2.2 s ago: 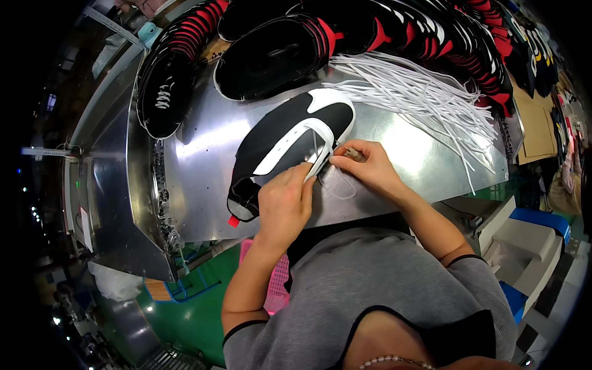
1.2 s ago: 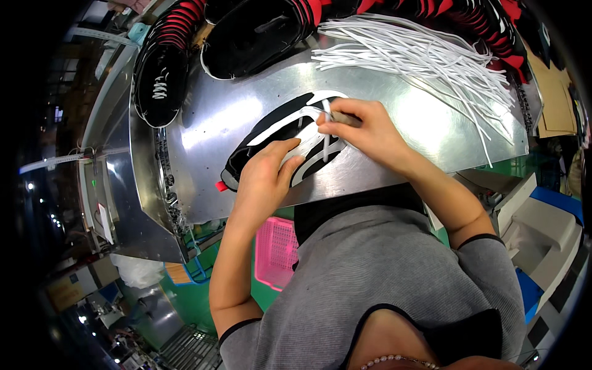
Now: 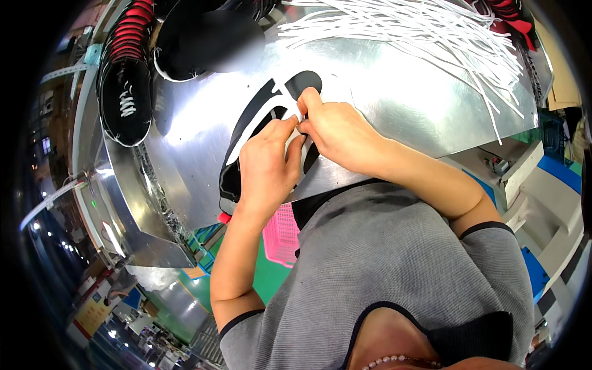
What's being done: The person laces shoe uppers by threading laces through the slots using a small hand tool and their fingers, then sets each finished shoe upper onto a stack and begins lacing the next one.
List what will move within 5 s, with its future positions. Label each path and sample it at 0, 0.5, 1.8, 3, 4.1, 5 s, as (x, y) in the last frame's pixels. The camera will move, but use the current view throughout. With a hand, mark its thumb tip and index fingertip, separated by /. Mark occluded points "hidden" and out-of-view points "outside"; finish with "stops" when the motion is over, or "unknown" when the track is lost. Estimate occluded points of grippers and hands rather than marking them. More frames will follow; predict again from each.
black and white shoe upper: (266, 134) (266, 129) (301, 103) (279, 101) (286, 120) (292, 118)
white shoelace: (291, 100) (350, 175) (225, 144) (324, 106) (332, 141) (331, 123)
small lacing awl: (336, 99) (343, 67) (397, 62) (348, 77) (324, 102) hidden
left hand: (300, 138)/(299, 122) (296, 164)/(294, 148) (131, 203)/(133, 206) (275, 114)/(270, 109) (306, 110)/(303, 102) (301, 119)/(305, 120)
right hand: (304, 128)/(308, 114) (336, 85)/(338, 72) (374, 77)/(373, 56) (314, 93)/(316, 83) (316, 114)/(322, 91) (327, 78)/(331, 77)

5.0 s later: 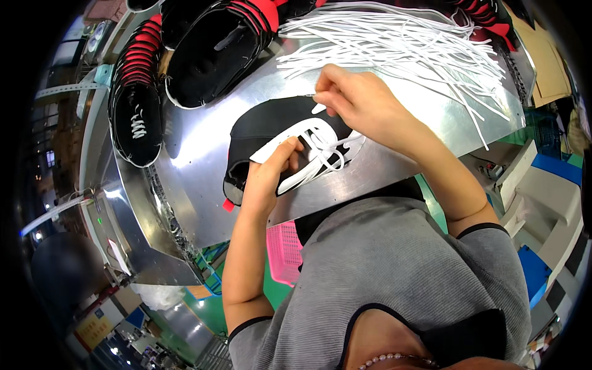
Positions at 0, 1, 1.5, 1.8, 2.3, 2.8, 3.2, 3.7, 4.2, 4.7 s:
black and white shoe upper: (291, 143) (288, 149) (291, 139) (289, 136) (296, 145) (300, 155) (300, 165) (298, 163) (295, 157) (305, 150)
white shoelace: (326, 146) (319, 136) (313, 127) (308, 125) (315, 137) (324, 173) (325, 168) (316, 169) (320, 180) (320, 153)
small lacing awl: hidden (314, 85) (326, 154) (320, 154) (321, 155) (323, 155) (313, 131) (331, 148) (344, 142) (356, 137)
left hand: (299, 143)/(304, 145) (302, 171)/(295, 171) (308, 157)/(293, 149) (307, 162)/(302, 152) (309, 165)/(300, 160) (317, 183)/(316, 184) (322, 182)/(298, 162) (302, 164)/(286, 157) (306, 171)/(296, 155) (289, 157)/(278, 140)
right hand: (320, 106)/(324, 104) (311, 92)/(309, 81) (330, 156)/(330, 139) (328, 159)/(328, 142) (329, 160)/(329, 144) (321, 167)/(312, 157) (299, 143)/(295, 135) (319, 155)/(319, 143) (304, 159)/(305, 144) (347, 156)/(353, 137)

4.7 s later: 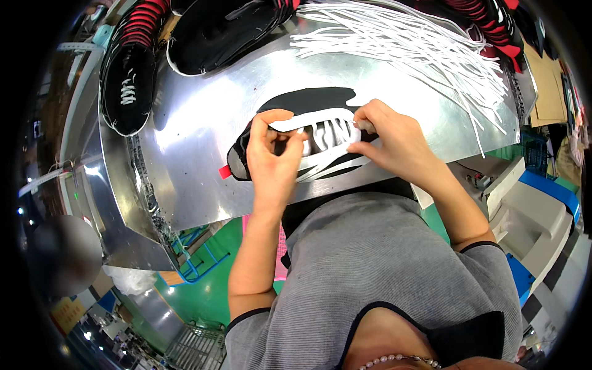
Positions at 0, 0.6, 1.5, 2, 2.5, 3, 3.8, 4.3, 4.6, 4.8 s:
black and white shoe upper: (310, 131) (295, 114) (302, 116) (303, 119) (306, 119) (300, 127) (303, 135) (301, 142) (299, 140) (299, 137)
white shoelace: (326, 136) (324, 127) (327, 107) (328, 110) (327, 103) (323, 109) (337, 133) (326, 142) (329, 143) (331, 140)
small lacing awl: (364, 125) (366, 219) (360, 103) (350, 94) (356, 135) hidden hidden (337, 106) (330, 108) (343, 120)
left hand: (292, 136)/(283, 118) (308, 131)/(298, 125) (316, 133)/(310, 121) (331, 137)/(316, 127) (329, 133)/(311, 128) (327, 143)/(319, 139) (325, 158)/(321, 153) (307, 133)/(283, 110) (317, 131)/(290, 115) (316, 132)/(290, 114)
right hand: (353, 143)/(362, 125) (368, 214)/(370, 208) (342, 111)/(341, 101) (332, 100)/(336, 88) (356, 136)/(359, 134) (335, 131)/(341, 123) (372, 27)/(362, 17) (318, 119)/(317, 111) (315, 119)/(314, 109) (332, 124)/(338, 116)

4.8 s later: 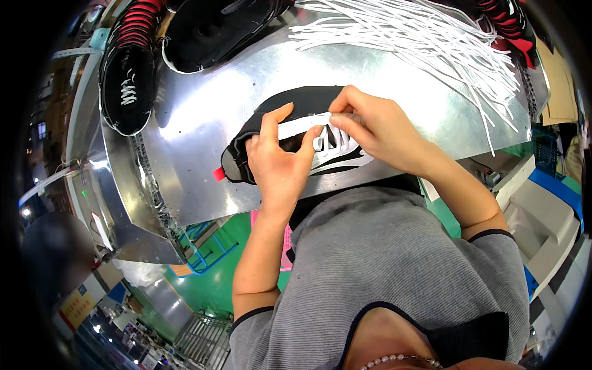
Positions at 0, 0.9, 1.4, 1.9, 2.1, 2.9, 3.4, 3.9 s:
black and white shoe upper: (301, 134) (298, 138) (305, 136) (305, 142) (313, 137) (294, 133) (293, 127) (300, 129)
white shoelace: (333, 139) (317, 153) (328, 139) (317, 131) (321, 143) (310, 124) (311, 119) (323, 126)
small lacing awl: (346, 117) (348, 113) (349, 111) (348, 118) (347, 121) (345, 132) (346, 150) (352, 143)
left hand: (318, 129)/(291, 111) (301, 138)/(291, 114) (300, 132)/(274, 101) (315, 143)/(296, 113) (298, 124)/(286, 107) (308, 157)/(297, 144) (313, 148)/(299, 139) (317, 157)/(313, 142)
right hand: (334, 122)/(340, 113) (310, 132)/(302, 106) (338, 113)/(338, 106) (328, 140)/(318, 136) (330, 192)/(326, 190) (319, 142)/(320, 141) (336, 153)/(343, 145) (346, 139)/(350, 135)

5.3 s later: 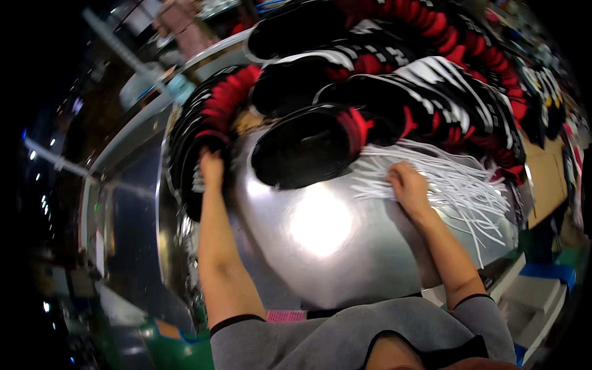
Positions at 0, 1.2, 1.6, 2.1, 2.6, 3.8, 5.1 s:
small lacing awl: hidden (472, 196) (432, 261) (405, 267) (361, 217) (360, 263) (381, 224)
black and white shoe upper: (303, 148) (303, 148) (303, 148) (303, 148) (311, 265) (307, 263) (314, 250)
white shoelace: hidden (449, 172) (413, 260) (396, 270) (364, 241) (352, 276) (375, 289)
left hand: (215, 153)/(203, 148) (370, 283)/(373, 266) (405, 262)/(410, 228) (392, 293)/(404, 284) (310, 284)/(308, 274) (341, 266)/(347, 259) (334, 272)/(326, 254)
right hand: (387, 178)/(389, 172) (457, 210)/(448, 197) (420, 273)/(413, 268) (393, 270)/(381, 273) (356, 226)/(357, 224) (345, 267)/(346, 270) (358, 239)/(363, 217)

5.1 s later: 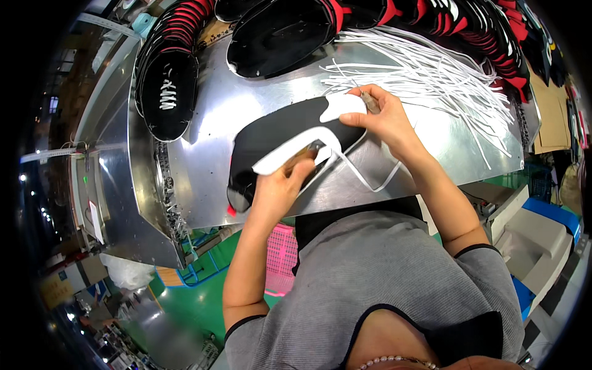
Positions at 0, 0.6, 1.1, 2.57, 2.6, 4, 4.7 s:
small lacing awl: (369, 102) (371, 175) (405, 165) (346, 144) (347, 145) (391, 122) (385, 127)
black and white shoe upper: (296, 148) (269, 113) (312, 148) stops
white shoelace: (368, 183) (315, 131) (384, 169) (325, 123) (325, 123) (352, 194) (348, 183)
left hand: (315, 159)/(305, 142) (271, 147)/(264, 135) (322, 162)/(316, 152) (325, 151)/(323, 141) (326, 151)/(323, 141) (327, 178)/(330, 161) (324, 150)/(324, 152)
right hand: (342, 119)/(346, 97) (366, 182)/(369, 179) (387, 176)/(388, 170) (350, 145)/(354, 138) (350, 145)/(354, 138) (367, 138)/(375, 117) (361, 133)/(373, 123)

